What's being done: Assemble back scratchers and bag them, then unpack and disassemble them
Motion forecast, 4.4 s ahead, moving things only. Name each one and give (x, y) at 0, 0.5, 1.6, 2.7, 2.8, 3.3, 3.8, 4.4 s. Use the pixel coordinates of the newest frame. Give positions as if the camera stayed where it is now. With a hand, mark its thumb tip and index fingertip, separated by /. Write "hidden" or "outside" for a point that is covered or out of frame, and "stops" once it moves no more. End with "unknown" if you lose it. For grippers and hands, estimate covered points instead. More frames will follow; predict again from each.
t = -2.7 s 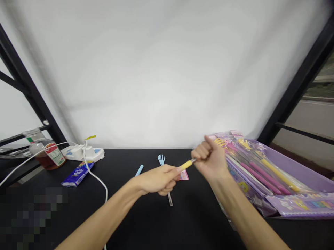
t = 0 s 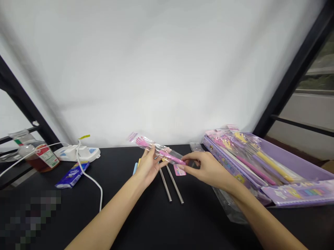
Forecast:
pink claw back scratcher with metal rod: (159, 151) (168, 156) (178, 156) (178, 153) (182, 149) (182, 150) (180, 147) (205, 148)
pink handle grip: (175, 159) (180, 165) (190, 166) (192, 163) (194, 162) (191, 161) (190, 161) (216, 158)
clear plastic sleeve: (159, 151) (156, 148) (160, 192) (158, 196) (158, 196) (151, 206) (173, 198) (221, 187)
small pink-purple label card: (133, 138) (132, 130) (170, 160) (175, 168) (177, 167) (180, 167) (180, 169) (183, 170)
left hand: (156, 145)/(157, 144) (154, 143)/(156, 145) (180, 166)/(179, 160) (184, 175)/(183, 173) (183, 176)/(182, 173) (159, 152)/(157, 149) (158, 149)/(156, 144) (186, 172)/(189, 167)
right hand: (180, 165)/(180, 165) (179, 171)/(182, 175) (181, 170)/(176, 172) (179, 166)/(179, 166) (181, 163)/(184, 165) (183, 165)/(186, 167) (176, 161)/(182, 168) (214, 164)/(213, 157)

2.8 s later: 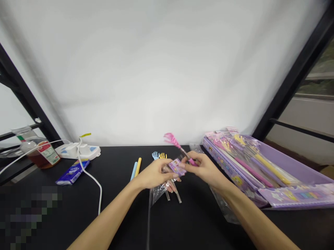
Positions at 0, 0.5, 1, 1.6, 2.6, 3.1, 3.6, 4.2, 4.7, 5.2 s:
pink claw back scratcher with metal rod: (182, 149) (181, 150) (180, 148) (204, 149) (183, 152) (199, 145) (166, 176) (170, 177) stops
pink handle grip: (193, 162) (190, 162) (189, 162) (215, 160) (168, 163) (139, 163) (141, 165) (142, 169) (143, 172) (143, 172)
clear plastic sleeve: (158, 194) (150, 205) (172, 197) (220, 188) (222, 194) stops
left hand: (182, 175)/(181, 173) (160, 151)/(157, 149) (158, 149)/(157, 144) (185, 172)/(189, 167) (170, 165)/(169, 167) (149, 159)/(140, 175) (141, 166)/(140, 165) (162, 163)/(160, 164) (220, 169)/(223, 163) (246, 171)/(246, 163)
right hand: (180, 163)/(184, 165) (183, 165)/(186, 168) (175, 161)/(182, 168) (213, 165)/(212, 158) (185, 142)/(189, 154) (204, 126)/(204, 135) (157, 154)/(158, 153) (183, 150)/(183, 151) (252, 153)/(250, 150) (259, 158)/(256, 154)

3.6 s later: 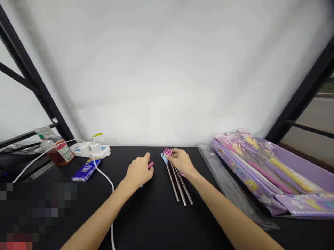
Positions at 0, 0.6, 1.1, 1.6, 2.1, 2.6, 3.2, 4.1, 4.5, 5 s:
pink claw back scratcher with metal rod: (176, 177) (181, 186) stops
yellow claw back scratcher with metal rod: hidden hidden hidden (272, 157) (279, 153) (187, 145) (168, 162) (192, 152) (197, 148) (193, 148)
yellow handle grip: hidden hidden hidden hidden (304, 178) (205, 161) (184, 171) (200, 163) (207, 159) (201, 159)
clear plastic sleeve: hidden hidden hidden (279, 161) (288, 156) (198, 149) (159, 153) (161, 197) (159, 197) (154, 188)
small pink label card: hidden hidden hidden hidden hidden (169, 120) (129, 134) (179, 148) (188, 159) (187, 161)
left hand: (150, 166)/(149, 165) (172, 163)/(169, 165) (232, 172)/(234, 165) (260, 175)/(260, 166) (268, 174)/(268, 166) (194, 142)/(191, 141) (152, 143)/(149, 140) (182, 157)/(181, 151) (185, 169)/(186, 155) (164, 155)/(163, 146)
right hand: (165, 155)/(167, 154) (193, 151)/(192, 152) (265, 156)/(263, 153) (273, 162)/(269, 157) (288, 155)/(282, 152) (217, 155)/(212, 155) (189, 181)/(183, 172) (188, 163)/(181, 157) (191, 156)/(188, 154) (191, 159)/(195, 164)

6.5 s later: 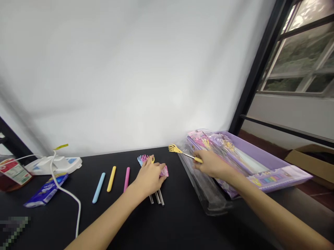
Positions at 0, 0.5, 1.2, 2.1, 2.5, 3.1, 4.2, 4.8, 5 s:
pink claw back scratcher with metal rod: (157, 196) (157, 196) (157, 196) (157, 196) (150, 185) (141, 185) (142, 188) stops
yellow claw back scratcher with metal rod: (186, 154) (183, 155) (165, 153) (155, 177) (161, 181) (151, 183) (151, 185) stops
yellow handle grip: (198, 160) (195, 160) (152, 167) (123, 173) (113, 178) stops
blue claw back scratcher with metal rod: (151, 197) (151, 197) (151, 197) (151, 197) (145, 187) (136, 184) (136, 188) stops
clear plastic sleeve: (202, 184) (204, 184) (194, 181) (194, 181) (194, 181) (194, 181) (194, 181) (200, 189) (201, 191)
left hand: (165, 175)/(165, 166) (163, 173)/(169, 167) (150, 170)/(148, 182) (124, 172)/(125, 171) (146, 172)/(149, 171) (149, 183)/(146, 176) (165, 175)/(165, 164) (168, 172)/(167, 167) (180, 170)/(176, 165)
right hand: (197, 165)/(197, 164) (186, 162)/(188, 159) (175, 131)/(180, 151) (147, 162)/(149, 154) (156, 169)/(156, 165) (149, 170)/(148, 170) (174, 169)/(170, 169) unknown

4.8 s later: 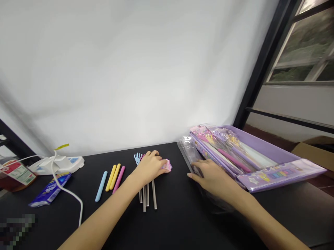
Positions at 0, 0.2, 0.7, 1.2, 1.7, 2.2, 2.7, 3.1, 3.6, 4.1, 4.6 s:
purple claw back scratcher with metal rod: hidden hidden (230, 134) (161, 142) (133, 157) (157, 163) (169, 154) (161, 158) (182, 141) (165, 149) (194, 131)
purple handle grip: hidden hidden hidden (160, 162) (147, 166) (169, 166) (171, 164) (170, 165) (187, 165) (173, 157) (202, 139)
clear plastic sleeve: hidden hidden (229, 133) (162, 146) (128, 153) (100, 144) (136, 191) (138, 211) (125, 215) (145, 201) (204, 173)
small purple label card: hidden hidden (216, 110) (165, 104) (91, 137) (66, 129) (149, 138) (153, 161) (168, 153) (164, 165) (168, 163)
left hand: (171, 170)/(169, 164) (182, 167)/(179, 162) (218, 174)/(216, 169) (172, 154)/(169, 154) (135, 148)/(133, 148) (115, 144)/(116, 146) (151, 161)/(154, 151) (155, 162)/(155, 157) (154, 165)/(155, 159) (141, 156)/(140, 151) (178, 159)/(181, 154)

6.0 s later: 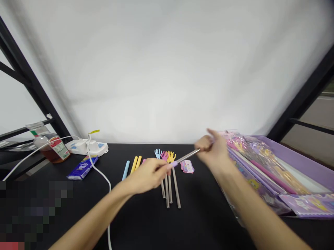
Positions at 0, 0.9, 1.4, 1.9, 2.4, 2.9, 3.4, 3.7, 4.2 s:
pink claw back scratcher with metal rod: (166, 183) (166, 183) (166, 183) (166, 183) (166, 184) (167, 187) (168, 198) stops
yellow claw back scratcher with metal rod: (175, 182) (175, 182) (175, 182) (176, 184) (172, 184) (174, 187) (173, 196) stops
purple claw back scratcher with metal rod: (194, 152) (182, 157) (176, 156) (179, 177) (175, 175) (188, 189) stops
purple handle grip: (172, 165) (157, 166) (150, 166) stops
blue claw back scratcher with metal rod: (162, 182) (162, 182) (162, 182) (162, 182) (162, 181) (163, 184) (161, 168) stops
clear plastic sleeve: (230, 198) (230, 198) (230, 198) (230, 198) (230, 198) (230, 198) (230, 198) (230, 198) (238, 190)
left hand: (172, 169)/(166, 182) (154, 162)/(150, 165) (169, 178)/(163, 175) (169, 175)/(168, 172) (171, 181)/(169, 177) (176, 178)/(178, 172) (190, 174)/(188, 164) (185, 176)/(185, 170) (215, 187)/(214, 180)
right hand: (210, 131)/(218, 143) (182, 137)/(183, 148) (166, 152)/(174, 145) (175, 169)/(175, 162) (173, 168)/(169, 164) (193, 164)/(188, 160) (208, 173)/(206, 168) (199, 173)/(198, 168) (229, 176)/(227, 169)

